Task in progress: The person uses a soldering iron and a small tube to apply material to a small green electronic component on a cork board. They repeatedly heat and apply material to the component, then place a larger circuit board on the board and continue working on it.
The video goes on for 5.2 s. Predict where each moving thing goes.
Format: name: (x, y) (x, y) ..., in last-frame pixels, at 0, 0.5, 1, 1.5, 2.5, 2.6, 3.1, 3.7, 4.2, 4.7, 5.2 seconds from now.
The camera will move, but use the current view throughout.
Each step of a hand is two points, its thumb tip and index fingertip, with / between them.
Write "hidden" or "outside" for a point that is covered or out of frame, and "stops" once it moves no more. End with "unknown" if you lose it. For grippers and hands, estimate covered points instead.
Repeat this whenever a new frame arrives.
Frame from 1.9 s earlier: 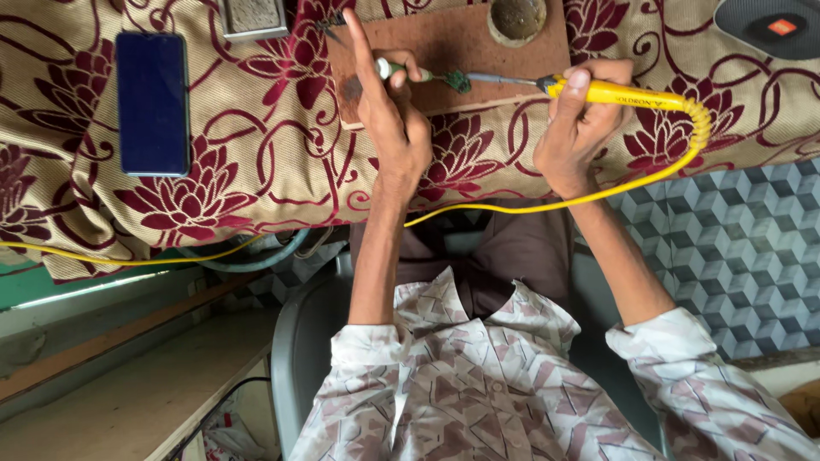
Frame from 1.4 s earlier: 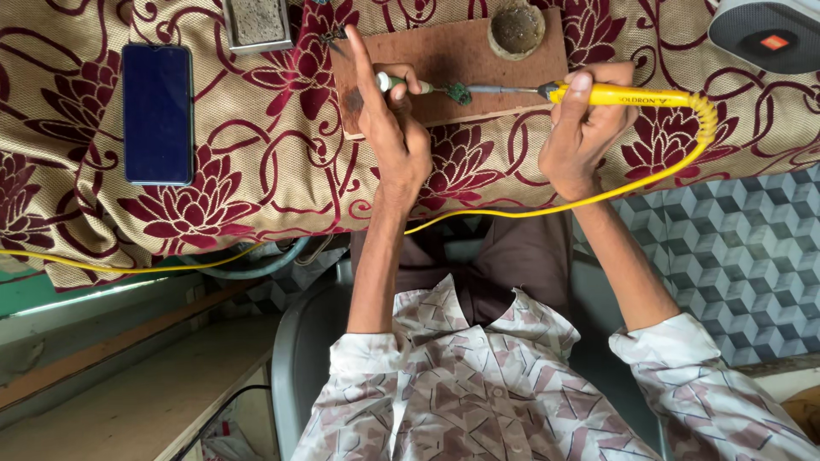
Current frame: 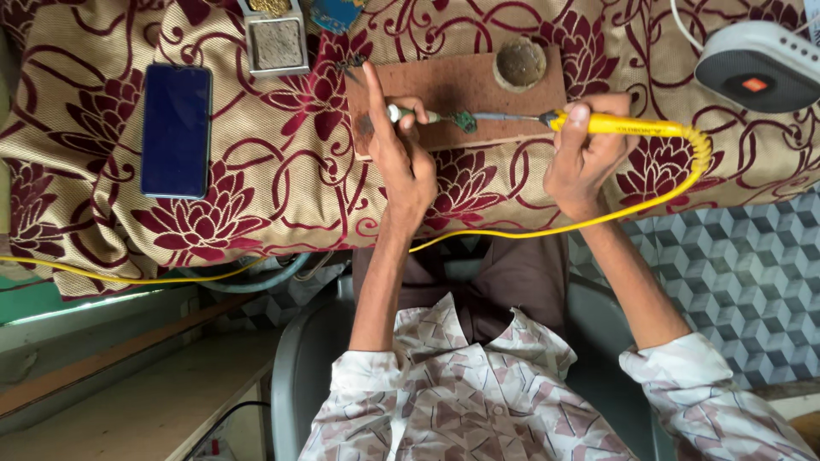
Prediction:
yellow soldering iron: (602, 123) (600, 125) (602, 125) (603, 125) (608, 124) (609, 121) (608, 126) (606, 126) (604, 110) (581, 89) (569, 67)
green and white screwdriver: (411, 115) (412, 117) (413, 116) (409, 118) (410, 120) (409, 121) (423, 116) (417, 119) (412, 125) (403, 125) (396, 123)
right hand: (580, 104)/(575, 112) (575, 107)/(572, 116) (578, 107)/(573, 115) (582, 105)/(573, 118) (605, 108)/(587, 117) (608, 104)/(587, 115) (600, 111)/(581, 118) (599, 113)/(580, 121) (584, 91)/(577, 108) (544, 85)/(566, 91) (526, 69)/(547, 99)

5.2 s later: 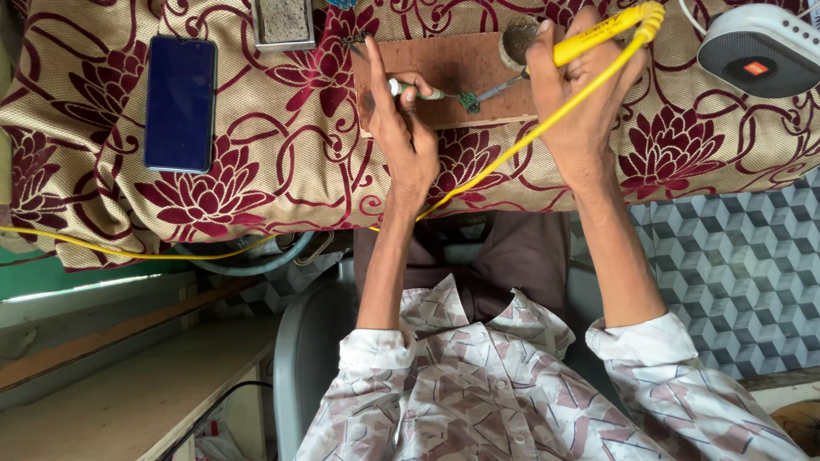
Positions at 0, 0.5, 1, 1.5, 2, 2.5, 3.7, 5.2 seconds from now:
yellow soldering iron: (583, 42) (590, 27) (589, 20) (596, 51) (605, 61) (578, 71) (635, 107) (619, 96)
green and white screwdriver: (413, 90) (416, 89) (414, 65) (426, 74) (448, 58) stops
left hand: (404, 108)/(367, 41) (412, 98)/(392, 49) (406, 138)/(418, 66) (421, 137)/(424, 72) (417, 136)/(402, 78) (417, 145)/(384, 113) (451, 119)/(465, 86) (432, 114)/(410, 60)
right hand: (539, 44)/(560, 75) (548, 34)/(575, 31) (534, 21)/(561, 58) (552, 35)/(573, 72) (566, 40)/(585, 76) (538, 64)/(554, 83) (624, 83)/(637, 79) (591, 76)/(604, 57)

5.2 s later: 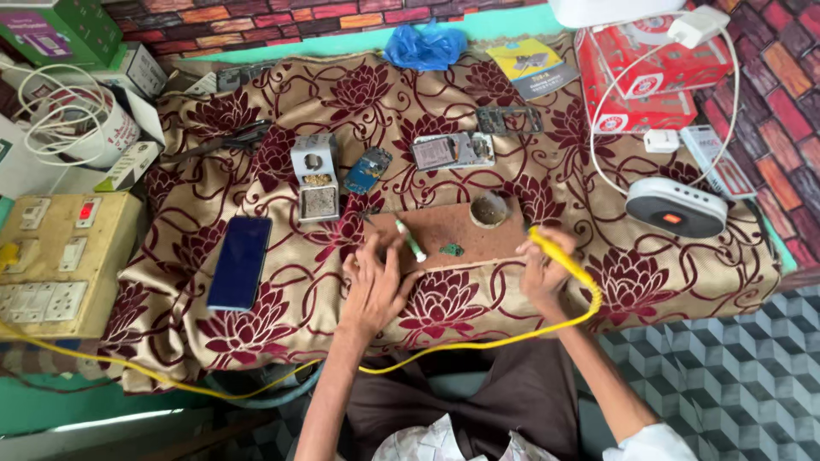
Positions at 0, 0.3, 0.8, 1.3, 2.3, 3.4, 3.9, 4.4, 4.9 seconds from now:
yellow soldering iron: (555, 254) (553, 249) (563, 252) (565, 257) (546, 252) (567, 246) (578, 242) (572, 242) (574, 256)
left hand: (416, 270)/(398, 235) (413, 278)/(404, 248) (410, 282)/(406, 252) (434, 315)/(421, 291) outside/(446, 454) (503, 418)/(484, 379) (521, 408)/(507, 348) (439, 287)/(440, 248) (421, 276)/(414, 230)
right hand: (530, 240)/(538, 227) (531, 239)/(538, 228) (543, 240)/(548, 231) (549, 244)/(555, 234) (527, 245)/(535, 236) (553, 235)/(550, 229) (564, 232)/(561, 228) (560, 238)/(565, 227) (562, 243)/(568, 232)

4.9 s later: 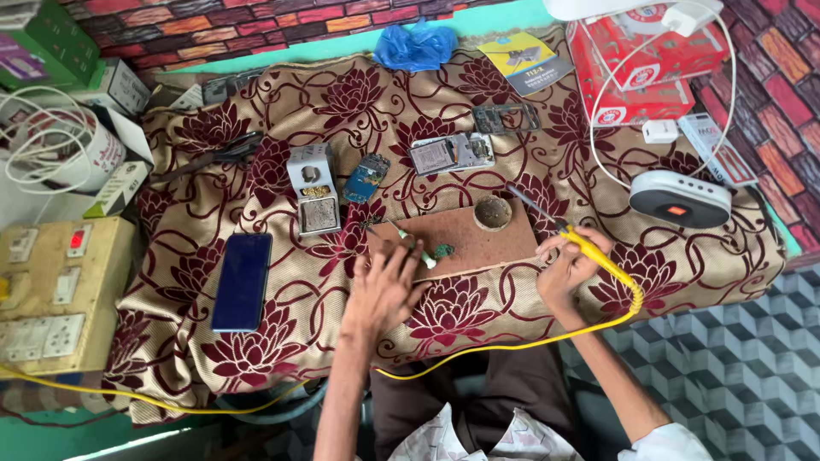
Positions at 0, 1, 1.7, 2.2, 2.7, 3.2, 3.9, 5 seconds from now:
yellow soldering iron: (589, 251) (545, 269) (557, 257) stops
green and white screwdriver: (413, 245) (400, 250) (419, 259) (429, 260) (424, 260) (420, 260) (414, 259) (406, 252)
left hand: (432, 282)/(421, 235) (392, 261)/(398, 249) (418, 265)/(422, 257) (429, 269)/(433, 259) (422, 264)/(425, 256) (409, 266)/(421, 247) (402, 272)/(415, 255) (393, 252)/(408, 247)
right hand: (577, 240)/(581, 226) (526, 270)/(527, 255) (546, 251)/(536, 244) (546, 248)/(537, 245) (552, 245)/(543, 240) (549, 249)/(539, 238) stops

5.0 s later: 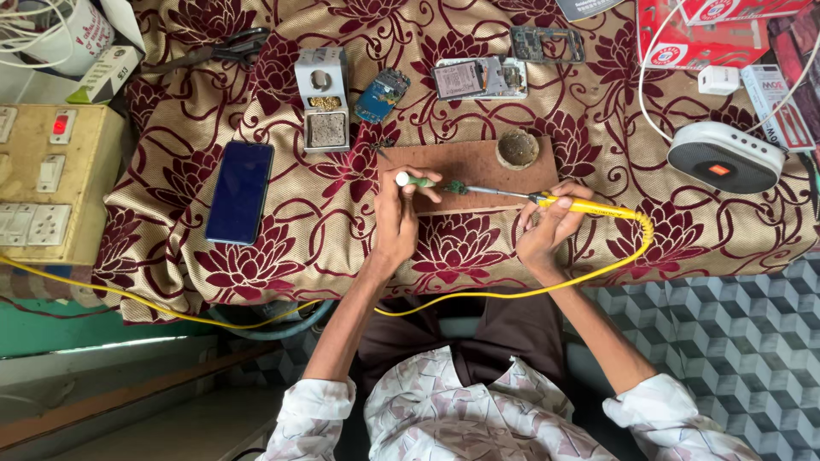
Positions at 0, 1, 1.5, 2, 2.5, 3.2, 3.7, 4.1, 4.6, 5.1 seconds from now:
yellow soldering iron: (577, 205) (576, 203) (567, 199) (557, 206) (554, 188) (484, 152) (514, 152) (533, 163) (632, 193) (634, 194)
left hand: (402, 179)/(419, 176) (408, 187)/(420, 176) (412, 182)/(421, 175) (413, 183)/(422, 176) (414, 184)/(423, 176) (413, 188)/(422, 178) (417, 190)/(425, 180) (416, 191)/(425, 183) (418, 187)/(424, 177) (412, 182)/(418, 175)
right hand: (568, 199)/(555, 190) (565, 195)/(554, 187) (551, 196)/(546, 187) (537, 200)/(531, 194) (532, 177)/(529, 182) (451, 164)/(462, 171) (480, 157)/(488, 158) (500, 158)/(511, 176) (635, 187)/(615, 178) (646, 188)/(625, 184)

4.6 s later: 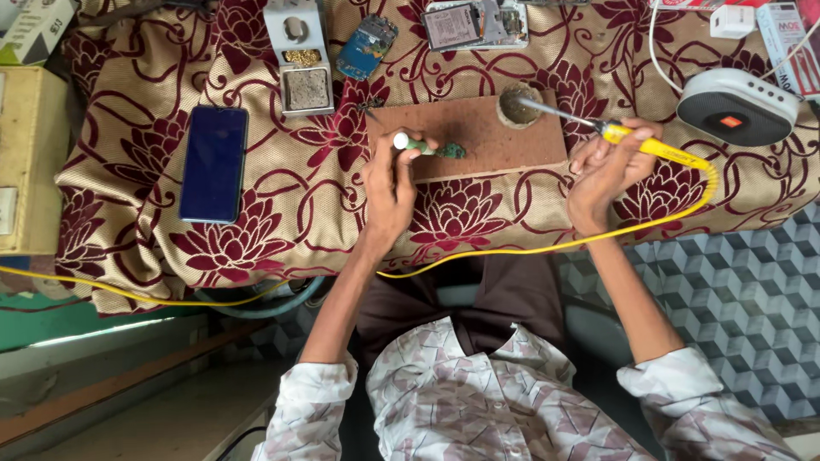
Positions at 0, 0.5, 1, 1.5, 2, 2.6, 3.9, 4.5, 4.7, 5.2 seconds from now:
yellow soldering iron: (641, 143) (639, 144) (632, 138) (628, 148) (607, 157) (600, 158) (536, 207) (550, 182) (537, 192) (548, 195)
green and white screwdriver: (414, 145) (407, 141) (408, 143) (402, 139) (407, 140) (416, 141) (420, 141) (405, 120) (417, 132) (417, 135)
left hand: (409, 149)/(416, 138) (402, 143)/(408, 135) (406, 144)/(411, 133) (401, 143)/(405, 135) (405, 145)/(409, 136) (411, 148)/(415, 141) (408, 144)/(409, 137) (394, 134)/(396, 117) (412, 136)/(419, 128) (412, 135)/(419, 131)
right hand: (645, 136)/(622, 127) (653, 137)/(629, 134) (650, 133)/(623, 128) (627, 150)/(625, 131) (592, 150)/(598, 137) (587, 153)/(591, 140) (513, 189)/(535, 189) (536, 173)/(549, 167) (528, 178)/(542, 178) (529, 184)/(548, 179)

